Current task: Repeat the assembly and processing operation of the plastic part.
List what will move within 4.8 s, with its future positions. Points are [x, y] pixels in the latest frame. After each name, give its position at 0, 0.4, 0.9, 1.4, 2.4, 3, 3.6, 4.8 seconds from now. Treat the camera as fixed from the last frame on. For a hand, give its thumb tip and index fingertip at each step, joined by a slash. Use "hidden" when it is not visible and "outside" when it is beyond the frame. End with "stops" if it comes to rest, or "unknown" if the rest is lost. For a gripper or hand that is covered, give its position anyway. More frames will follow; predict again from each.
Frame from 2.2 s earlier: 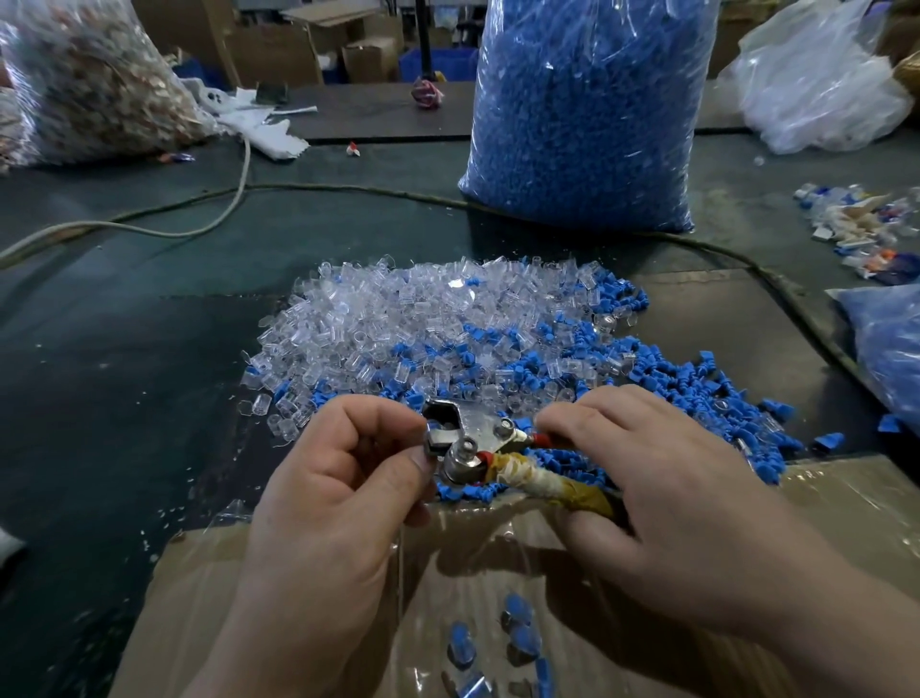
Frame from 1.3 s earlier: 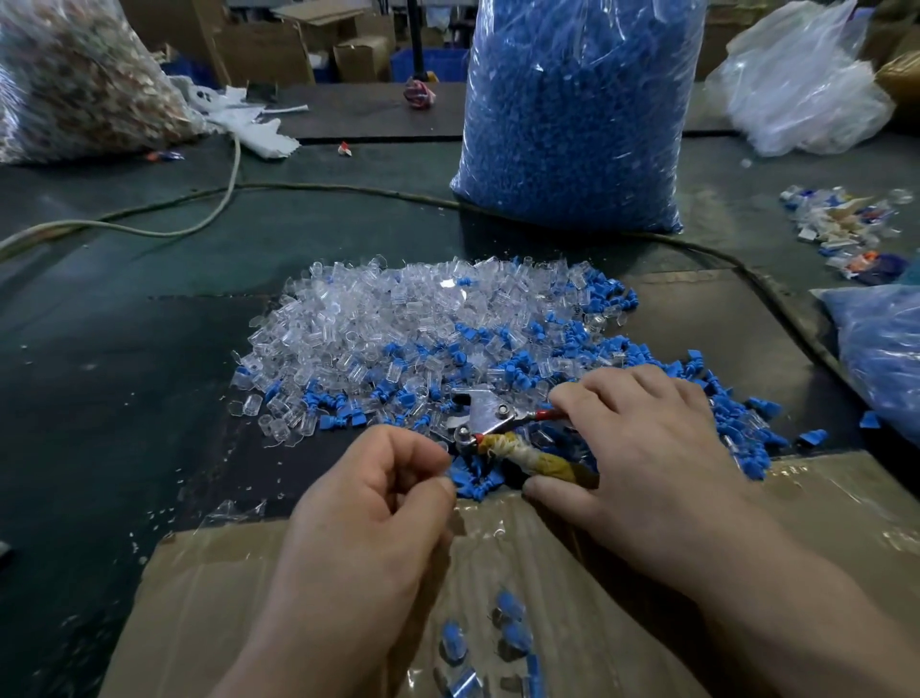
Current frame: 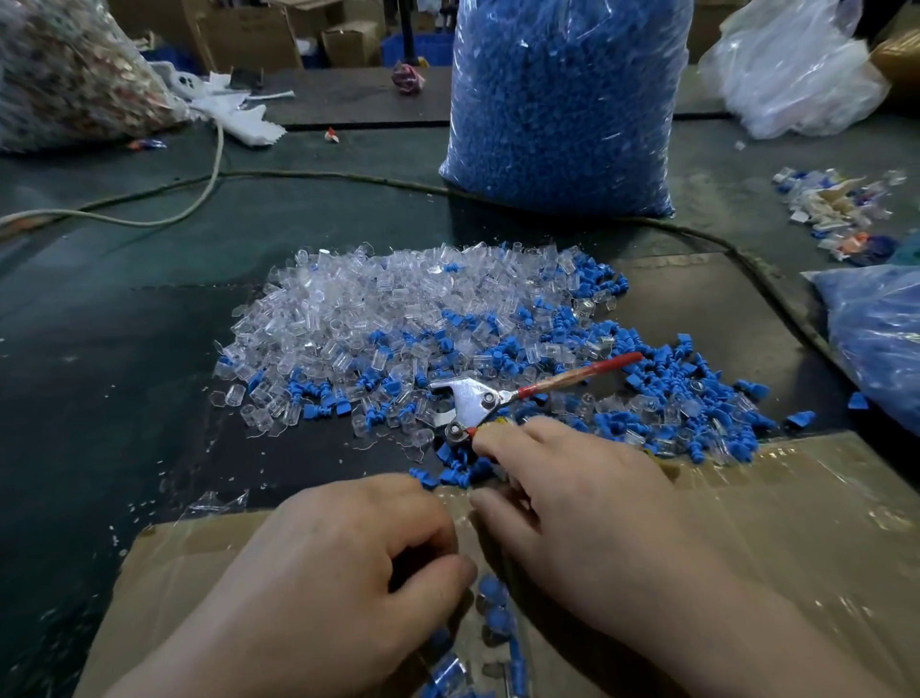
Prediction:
metal pliers with red and yellow taped handles: [517, 412] [517, 412] [517, 412] [517, 412] [517, 412] [517, 412] [487, 395] [481, 429]
small blue and clear plastic assembly: hidden hidden hidden [453, 462] [439, 447] [447, 445] [429, 445] [391, 411]
left hand: [477, 569]/[451, 553] [445, 484]/[438, 444] [440, 474]/[444, 439] [450, 477]/[448, 462] [460, 475]/[422, 434] [449, 479]/[447, 448] [425, 457]/[428, 442] [387, 433]/[388, 406]
right hand: [456, 489]/[459, 435] [424, 487]/[455, 468] [435, 487]/[466, 478] [458, 459]/[444, 436] [455, 452]/[443, 439] [463, 439]/[446, 431] [489, 444]/[476, 350] [506, 491]/[480, 405]

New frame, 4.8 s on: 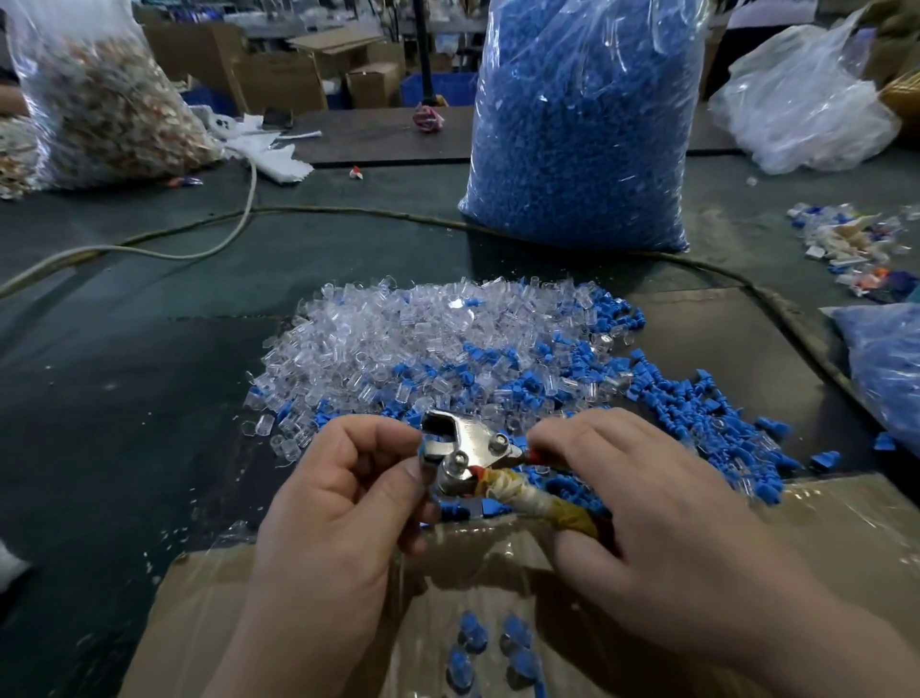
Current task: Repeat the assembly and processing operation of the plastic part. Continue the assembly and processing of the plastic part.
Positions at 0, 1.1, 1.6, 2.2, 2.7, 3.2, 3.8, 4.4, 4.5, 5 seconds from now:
metal pliers with red and yellow taped handles: [510, 471] [537, 445] [548, 440] stops
small blue and clear plastic assembly: [424, 452] [458, 497] [497, 502] [535, 597] [467, 615] stops
left hand: [419, 472]/[419, 446] [448, 499]/[461, 480] [481, 508]/[499, 496] [530, 598]/[513, 576] [421, 493]/[410, 434] [432, 513]/[450, 497] [466, 498]/[467, 444] [459, 487]/[467, 443] [467, 497]/[479, 452] [446, 478]/[448, 442]
right hand: [535, 534]/[507, 446] [536, 484]/[553, 418] [499, 498]/[513, 523] [521, 503]/[560, 560] [442, 550]/[421, 492] [471, 527]/[463, 511] [444, 527]/[485, 511] [450, 509]/[464, 470] [452, 504]/[462, 471] [477, 524]/[442, 473]

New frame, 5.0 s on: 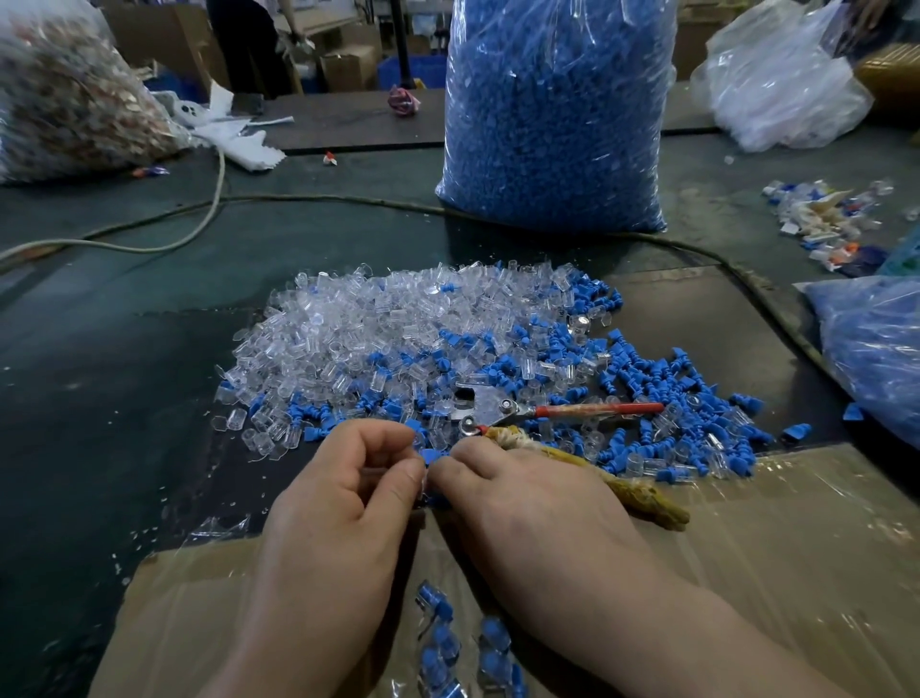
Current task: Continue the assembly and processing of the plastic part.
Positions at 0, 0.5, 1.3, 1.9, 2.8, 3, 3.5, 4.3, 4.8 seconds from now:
metal pliers with red and yellow taped handles: [520, 423] [520, 423] [520, 423] [520, 423] [520, 423] [520, 423] [513, 427] [491, 469] [499, 478]
small blue and clear plastic assembly: hidden hidden [429, 463] [436, 476] [454, 481] [457, 498] [429, 472] [411, 458] [411, 457]
left hand: [422, 465]/[421, 428] [415, 457]/[420, 437] [431, 484]/[429, 450] [428, 468]/[432, 458] [448, 486]/[465, 478] [454, 506]/[460, 481] [426, 483]/[426, 480] [401, 472]/[405, 463] [415, 482]/[406, 463]
right hand: [454, 509]/[418, 460] [440, 510]/[442, 490] [458, 483]/[435, 438] [442, 487]/[425, 463] [454, 491]/[434, 472] [451, 508]/[435, 477] [504, 468]/[517, 385] [502, 528]/[479, 425] [503, 533]/[494, 458]

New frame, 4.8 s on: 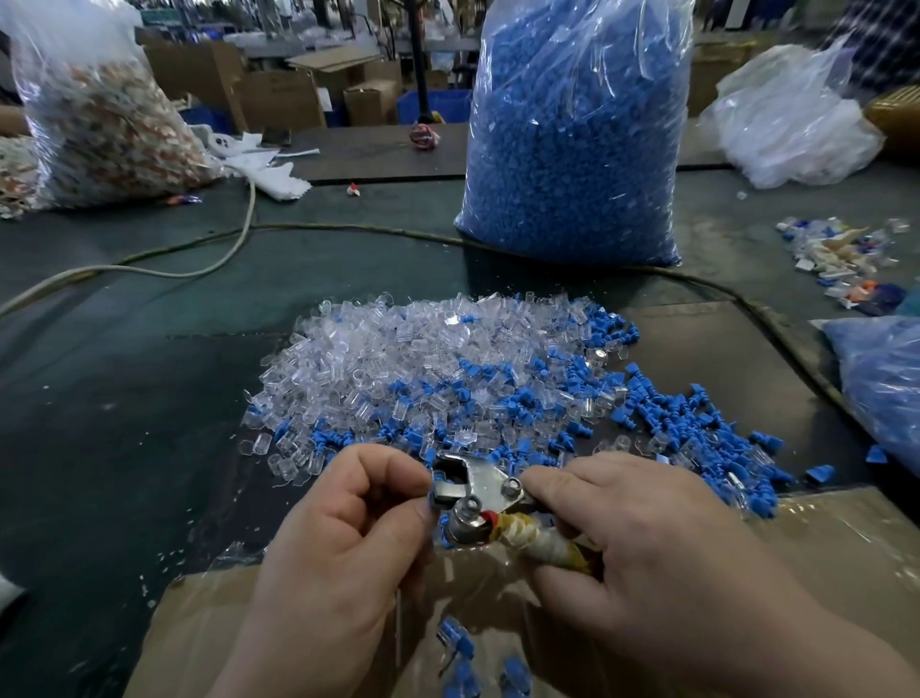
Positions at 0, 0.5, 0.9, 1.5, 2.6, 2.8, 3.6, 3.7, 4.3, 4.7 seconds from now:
metal pliers with red and yellow taped handles: [520, 515] [532, 475] [551, 455] stops
small blue and clear plastic assembly: [434, 491] [470, 525] [479, 526] hidden hidden hidden hidden hidden hidden hidden
small blue and clear plastic assembly: hidden hidden hidden hidden hidden hidden [454, 485] [456, 494] [469, 493] [463, 515]
left hand: [438, 517]/[428, 496] [458, 533]/[468, 517] [478, 542]/[488, 504] [481, 494]/[466, 528] [459, 540]/[459, 477] [469, 531]/[475, 492] [455, 499]/[444, 478] [466, 517]/[454, 490] [479, 529]/[466, 485] [479, 542]/[472, 511]
right hand: [523, 569]/[512, 492] [528, 521]/[529, 453] [484, 536]/[492, 541] [472, 503]/[479, 529] [447, 533]/[475, 516] [475, 529]/[480, 522] [461, 481]/[468, 493] [456, 491]/[470, 503] [473, 499]/[465, 479] [471, 518]/[447, 498]

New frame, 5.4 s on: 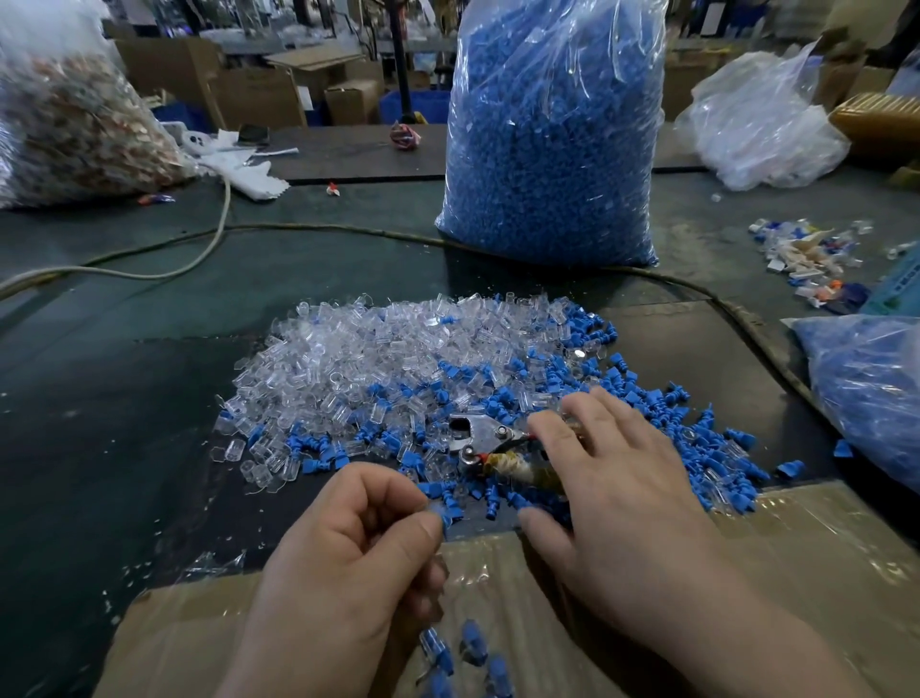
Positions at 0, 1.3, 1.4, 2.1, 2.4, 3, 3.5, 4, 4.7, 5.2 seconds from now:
metal pliers with red and yellow taped handles: [515, 453] [486, 494] [488, 490] [500, 502] [497, 503] [521, 477] stops
small blue and clear plastic assembly: [436, 512] [397, 479] [399, 474] [408, 484] [404, 478] [460, 531] [458, 525] hidden hidden hidden
left hand: [432, 524]/[434, 523] [396, 498]/[393, 478] [397, 498]/[400, 473] [402, 504]/[411, 481] [390, 487]/[396, 480] [449, 525]/[463, 517] [453, 532]/[449, 551] [428, 532]/[412, 523] [438, 527]/[431, 512] [455, 513]/[440, 488]
right hand: [504, 495]/[520, 397] [495, 544]/[484, 457] [502, 542]/[487, 455] [495, 549]/[487, 475] [496, 550]/[498, 489] [460, 537]/[476, 546] [450, 557]/[481, 595] [436, 599]/[459, 554] [431, 545]/[443, 509] [459, 535]/[446, 490]

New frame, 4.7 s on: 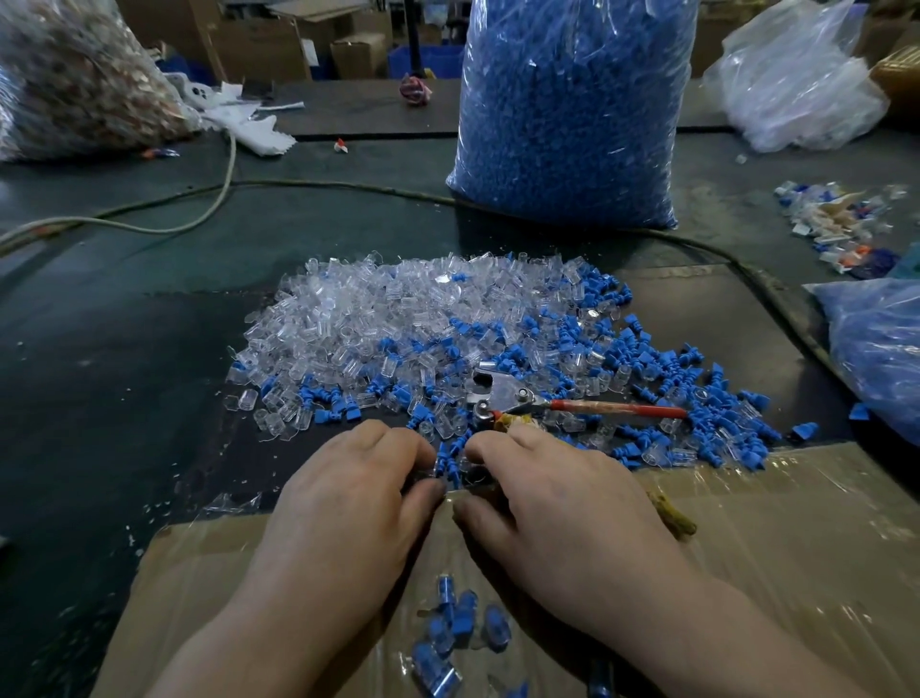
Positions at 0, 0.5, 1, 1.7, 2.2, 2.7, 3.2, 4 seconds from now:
metal pliers with red and yellow taped handles: [535, 413] [535, 413] [535, 413] [535, 413] [535, 413] [535, 413] [535, 413] [519, 392]
small blue plastic plug: hidden [471, 449] [482, 460] [501, 440] [509, 450] [481, 445] [467, 468] [421, 426]
small clear plastic cap: hidden [448, 435] [451, 429] [452, 460] [462, 459] [462, 458] [464, 475] [422, 439]
left hand: [449, 473]/[443, 459] [468, 457]/[453, 433] [428, 445]/[444, 422] [451, 454]/[441, 458] [451, 458]/[460, 427] [457, 462]/[456, 456] [505, 487]/[470, 465] [419, 442]/[420, 433]
right hand: [444, 487]/[455, 455] [472, 479]/[459, 436] [479, 476]/[453, 429] [499, 440]/[474, 434] [505, 451]/[479, 460] [484, 454]/[471, 448] [478, 470]/[460, 444] [528, 444]/[529, 398]

